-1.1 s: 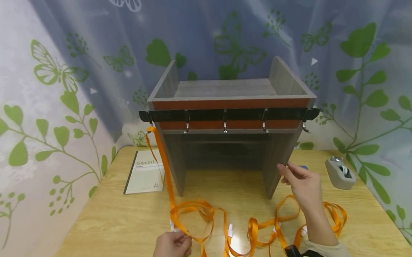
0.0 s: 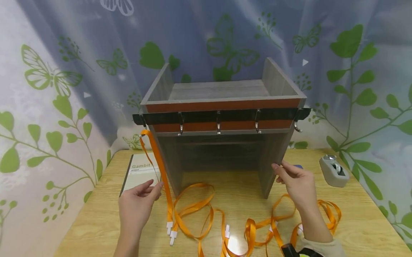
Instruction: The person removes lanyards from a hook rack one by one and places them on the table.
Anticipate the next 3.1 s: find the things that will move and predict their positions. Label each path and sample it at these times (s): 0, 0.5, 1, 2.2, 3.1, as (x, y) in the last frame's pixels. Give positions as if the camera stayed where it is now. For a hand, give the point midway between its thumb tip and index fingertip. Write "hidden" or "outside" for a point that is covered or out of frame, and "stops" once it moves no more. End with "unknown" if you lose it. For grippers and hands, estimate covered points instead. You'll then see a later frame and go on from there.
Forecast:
orange lanyard with white clip: (162, 170) (162, 169) (161, 168) hidden (148, 222)
left hand: (162, 179) (167, 171) (167, 173) unknown

